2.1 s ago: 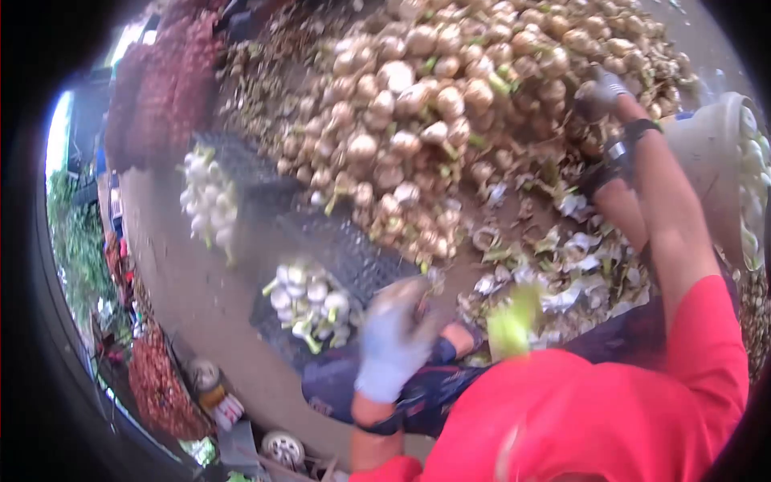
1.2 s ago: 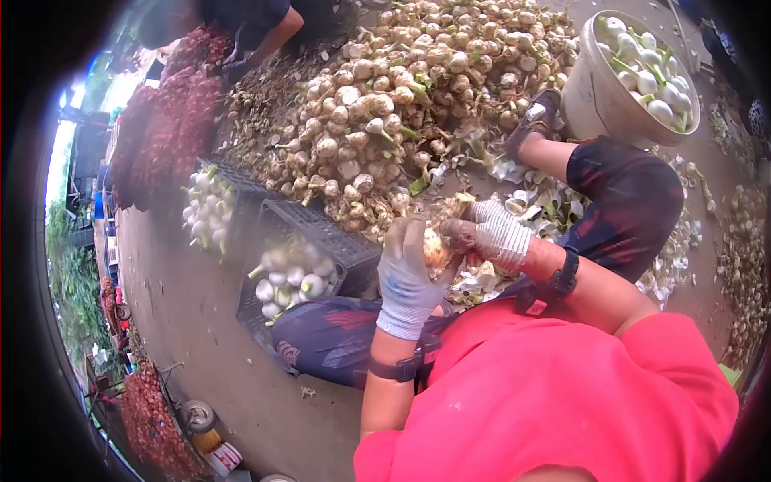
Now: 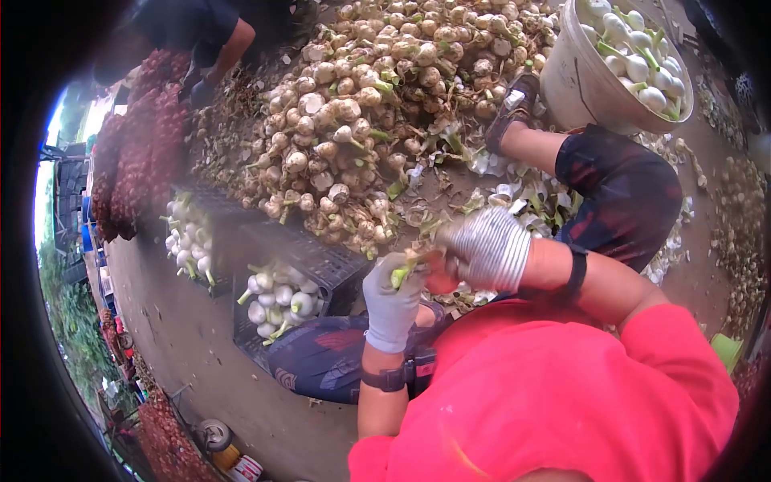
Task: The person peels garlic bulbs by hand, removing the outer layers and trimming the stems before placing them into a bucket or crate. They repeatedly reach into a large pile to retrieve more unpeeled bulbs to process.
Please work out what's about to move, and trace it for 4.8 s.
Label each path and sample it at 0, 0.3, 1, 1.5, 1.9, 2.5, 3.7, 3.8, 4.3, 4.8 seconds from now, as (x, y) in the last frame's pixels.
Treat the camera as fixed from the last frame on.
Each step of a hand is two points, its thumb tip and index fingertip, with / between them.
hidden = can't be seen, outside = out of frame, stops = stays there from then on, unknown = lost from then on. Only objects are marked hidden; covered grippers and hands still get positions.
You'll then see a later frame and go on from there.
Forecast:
garlic bulb with green stem: (410, 270) (391, 276) hidden hidden hidden hidden hidden hidden hidden hidden
garlic bulb with green stem: hidden hidden hidden (436, 98) (392, 282) (400, 307) (471, 317) (467, 309) (416, 254) (257, 291)
left hand: (424, 267)/(418, 263) (325, 286)/(332, 268) (355, 268)/(347, 258) (397, 193)/(382, 175) (423, 285)/(366, 253) (364, 319)/(396, 277) (449, 332)/(451, 320) (439, 336)/(440, 320) (440, 293)/(446, 274) (270, 322)/(267, 306)
right hand: (448, 264)/(451, 252) (494, 284)/(495, 277) (492, 88)/(492, 78) (444, 96)/(428, 78) (403, 249)/(397, 256) (443, 300)/(432, 298) (455, 230)/(445, 220) (460, 255)/(452, 248) (447, 264)/(450, 258) (444, 123)/(450, 101)

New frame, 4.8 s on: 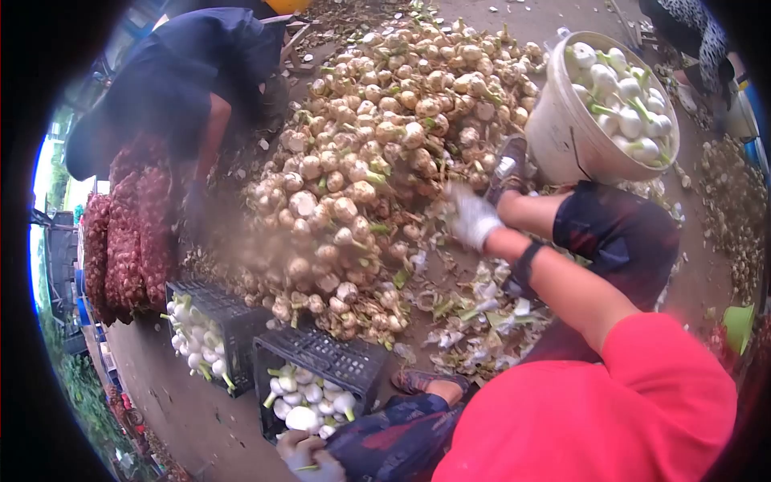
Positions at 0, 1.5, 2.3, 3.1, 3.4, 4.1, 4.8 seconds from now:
garlic bulb with green stem: hidden (463, 414) (469, 385) (416, 367) (453, 351) (479, 384) hidden
left hand: (324, 445)/(318, 433) (484, 432)/(439, 386) (461, 397)/(449, 381) (387, 395)/(388, 373) (448, 382)/(448, 372) (468, 416)/(476, 413) (391, 337)/(397, 316)
right hand: (449, 219)/(450, 192) (483, 385)/(470, 387) (493, 393)/(488, 397) (543, 379)/(526, 363) (495, 346)/(490, 317) (486, 298)/(489, 294) (400, 240)/(395, 213)

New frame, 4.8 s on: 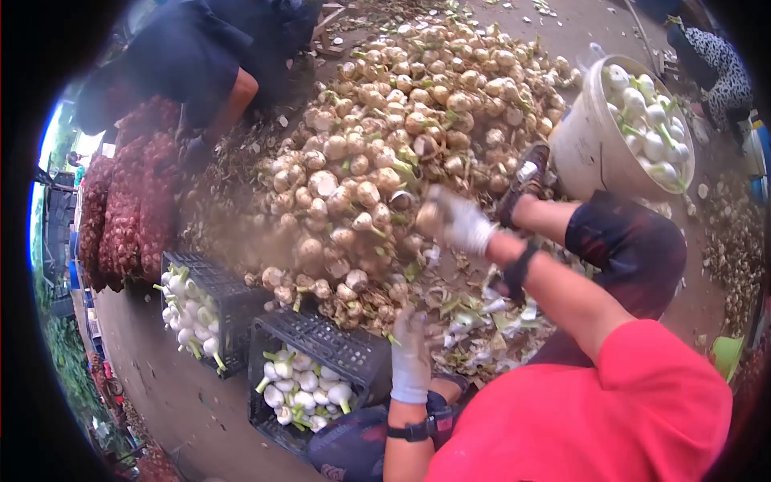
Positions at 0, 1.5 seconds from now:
garlic bulb with green stem: (430, 218) (471, 397)
left hand: (412, 328)/(416, 307) (474, 394)/(473, 384)
right hand: (428, 230)/(424, 203) (511, 384)/(507, 384)

